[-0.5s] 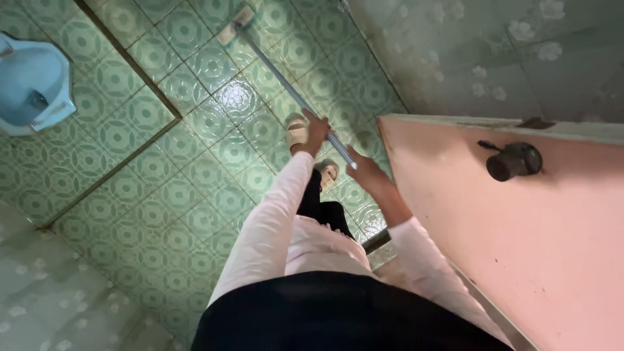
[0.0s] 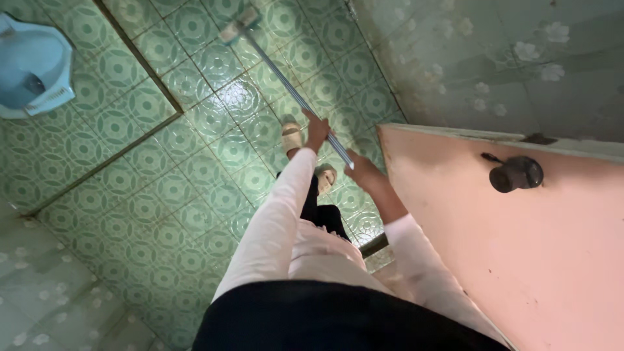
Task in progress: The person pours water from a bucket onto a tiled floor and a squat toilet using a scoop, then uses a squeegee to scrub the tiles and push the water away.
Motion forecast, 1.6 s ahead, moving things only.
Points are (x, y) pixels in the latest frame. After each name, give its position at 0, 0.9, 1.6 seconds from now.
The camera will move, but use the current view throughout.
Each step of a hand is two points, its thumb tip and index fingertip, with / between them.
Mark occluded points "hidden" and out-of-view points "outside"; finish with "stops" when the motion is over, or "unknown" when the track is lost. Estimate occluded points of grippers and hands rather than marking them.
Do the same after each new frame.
long-handled squeegee brush: (286, 84) (337, 92) (374, 73)
left hand: (329, 117)/(299, 109) (380, 108)/(350, 107) (419, 78)/(390, 88)
right hand: (346, 170)/(348, 151) (424, 156)/(415, 132) (490, 104)/(468, 87)

